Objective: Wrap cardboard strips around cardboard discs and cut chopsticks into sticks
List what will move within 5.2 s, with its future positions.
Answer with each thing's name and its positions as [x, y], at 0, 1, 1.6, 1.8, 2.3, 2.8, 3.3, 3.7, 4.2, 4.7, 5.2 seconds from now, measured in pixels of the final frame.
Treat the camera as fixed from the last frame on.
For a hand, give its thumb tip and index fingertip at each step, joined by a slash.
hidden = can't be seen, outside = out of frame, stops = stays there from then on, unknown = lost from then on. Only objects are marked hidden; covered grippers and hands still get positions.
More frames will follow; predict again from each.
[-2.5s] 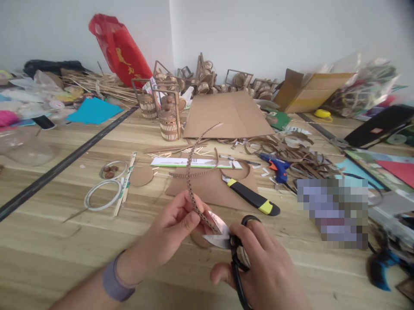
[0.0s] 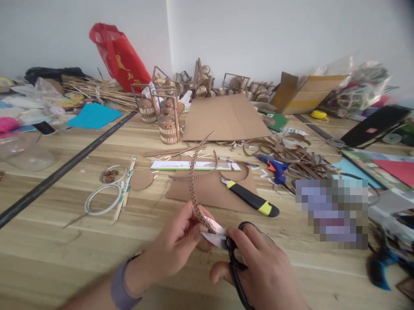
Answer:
corrugated cardboard strip with white tape backing: [191, 188] [179, 186] [182, 190] [185, 192] [185, 201] [190, 205] [194, 209] [191, 211] [194, 216] [195, 216] [198, 219]
left hand: [205, 225]/[210, 227] [200, 223]/[199, 226] [204, 218]/[201, 223] [205, 218]/[202, 220] [205, 219]/[206, 222] [207, 224]/[210, 228] [208, 227]/[210, 232] [205, 223]/[202, 226] [208, 227]/[208, 231] [210, 230]/[212, 234] [214, 232]/[213, 236]
right hand: [209, 268]/[227, 242] [213, 259]/[227, 235] [207, 275]/[222, 247] [206, 267]/[222, 244] [208, 265]/[225, 250] [207, 263]/[223, 245] [210, 267]/[225, 248] [212, 260]/[226, 242] [210, 266]/[226, 250] [204, 271]/[223, 247] [207, 267]/[222, 254]

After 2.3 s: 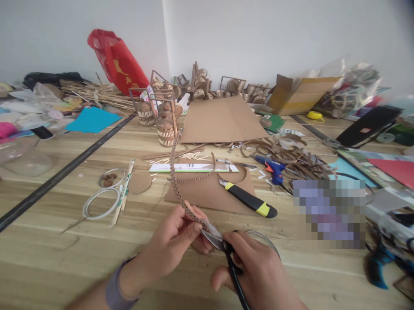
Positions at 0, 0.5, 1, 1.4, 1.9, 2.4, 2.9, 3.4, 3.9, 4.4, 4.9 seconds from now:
corrugated cardboard strip with white tape backing: [182, 203] [188, 208] [192, 211] [188, 214] [191, 219] [193, 219] [196, 221] [198, 220] [198, 222] [199, 225] [199, 225]
left hand: [203, 221]/[204, 224] [204, 227]/[208, 231] [205, 229]/[208, 234] [202, 225]/[200, 229] [205, 229]/[206, 233] [207, 232]/[210, 236] [211, 234]/[211, 239] [206, 227]/[207, 226] [205, 229]/[206, 232] [211, 236]/[210, 239] [204, 230]/[204, 233]
right hand: [206, 267]/[223, 252] [205, 266]/[221, 247] [208, 270]/[223, 251] [210, 263]/[225, 244] [208, 269]/[224, 252] [203, 274]/[221, 250] [205, 270]/[221, 257] [205, 263]/[223, 247] [206, 265]/[221, 254] [207, 262]/[223, 253] [208, 269]/[224, 251]

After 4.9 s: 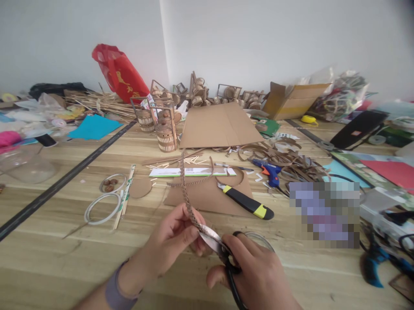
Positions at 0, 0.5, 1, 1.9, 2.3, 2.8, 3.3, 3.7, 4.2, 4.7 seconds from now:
corrugated cardboard strip with white tape backing: [197, 226] [199, 229] [202, 230] [202, 232] [204, 232] [202, 232] [203, 232] [205, 231] [203, 236] [186, 253]
black-handled scissors: [227, 259] [227, 261] [226, 259] [227, 264] [226, 261] [227, 263] [225, 260] [225, 260] [227, 262] [232, 266]
left hand: [201, 229]/[202, 233] [204, 233]/[204, 237] [209, 240]/[209, 238] [210, 240]/[211, 245] [207, 236]/[208, 237] [209, 235]/[208, 241] [213, 240]/[212, 242] [205, 233]/[206, 233] [202, 239]/[204, 240] [204, 260]/[199, 265]
right hand: [206, 268]/[222, 252] [208, 266]/[222, 254] [203, 265]/[220, 247] [208, 263]/[222, 260] [206, 259]/[222, 252] [208, 264]/[222, 262] [203, 269]/[220, 257] [203, 266]/[220, 255] [206, 267]/[219, 248] [227, 255]/[223, 245]

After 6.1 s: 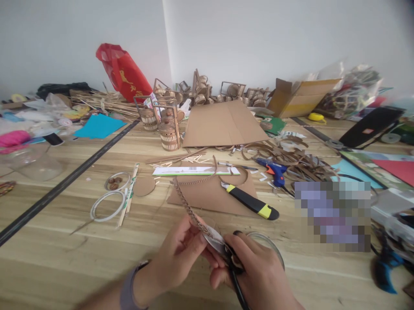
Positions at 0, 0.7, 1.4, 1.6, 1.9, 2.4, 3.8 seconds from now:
corrugated cardboard strip with white tape backing: [206, 232] [207, 235] [209, 238] [209, 238] [209, 237] [215, 249] [195, 266]
black-handled scissors: [232, 259] [229, 259] [228, 258] [229, 259] [232, 259] [259, 221] [283, 217]
left hand: [208, 234]/[210, 238] [200, 225]/[203, 228] [205, 227]/[205, 233] [205, 227]/[207, 232] [207, 229]/[210, 232] [202, 213]/[201, 223] [214, 225]/[212, 242]
right hand: [211, 260]/[223, 252] [206, 271]/[221, 251] [207, 263]/[220, 255] [208, 265]/[220, 261] [211, 263]/[221, 259] [242, 215]/[251, 209] [205, 220]/[208, 226]

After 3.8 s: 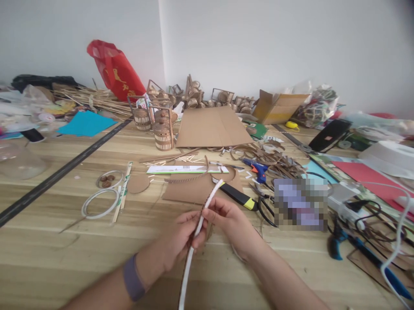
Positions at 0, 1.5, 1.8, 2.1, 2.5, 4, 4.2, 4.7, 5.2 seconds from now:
corrugated cardboard strip with white tape backing: [192, 248] [192, 247] [200, 246] [233, 246] [245, 254] [212, 229] [212, 229] [210, 227] [241, 222]
left hand: [208, 212]/[206, 228] [205, 209]/[207, 216] [208, 213]/[208, 221] [213, 219]/[210, 233] [198, 211]/[198, 217] [205, 234]/[204, 241] [206, 234]/[205, 239] [205, 228]/[201, 233] [200, 222]/[198, 226]

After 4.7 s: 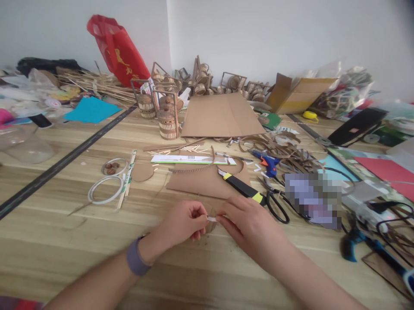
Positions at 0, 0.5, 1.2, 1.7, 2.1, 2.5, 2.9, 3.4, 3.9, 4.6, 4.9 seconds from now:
corrugated cardboard strip with white tape backing: [213, 220] [248, 217] [242, 190] [237, 187] [235, 186] [234, 185] [231, 182] stops
left hand: [209, 220]/[205, 225] [204, 214]/[201, 218] [207, 211]/[204, 217] [208, 218]/[206, 226] [206, 221]/[207, 228] stops
right hand: [219, 213]/[220, 219] [292, 229]/[297, 223] [217, 211]/[210, 212] [217, 215]/[210, 217] [216, 216]/[210, 218] [217, 216]/[211, 221] stops

